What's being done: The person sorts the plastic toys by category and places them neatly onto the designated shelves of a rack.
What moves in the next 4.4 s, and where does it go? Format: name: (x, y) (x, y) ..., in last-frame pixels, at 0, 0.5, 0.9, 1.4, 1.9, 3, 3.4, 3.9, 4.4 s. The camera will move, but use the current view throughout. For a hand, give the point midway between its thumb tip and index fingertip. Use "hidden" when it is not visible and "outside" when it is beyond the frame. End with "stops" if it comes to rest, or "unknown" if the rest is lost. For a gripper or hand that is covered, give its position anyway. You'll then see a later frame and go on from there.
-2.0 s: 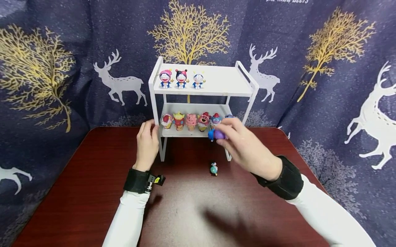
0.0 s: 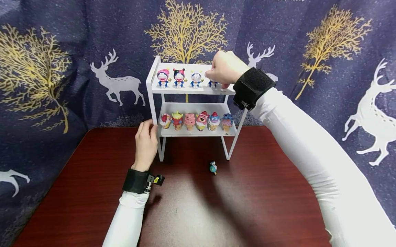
teal-hatted Doraemon figurine: (213, 167) (213, 167) (213, 167) (213, 167) hidden hidden hidden (217, 136) (236, 74)
right hand: (214, 75) (209, 54) (197, 51) (182, 117) (203, 173) (215, 170) (215, 169) (213, 139) (233, 70)

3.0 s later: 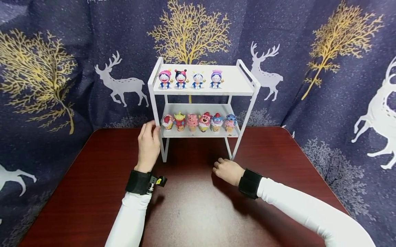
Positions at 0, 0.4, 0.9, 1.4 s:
teal-hatted Doraemon figurine: hidden hidden (219, 137) (238, 74)
right hand: (218, 171) (217, 171) (215, 140) (234, 71)

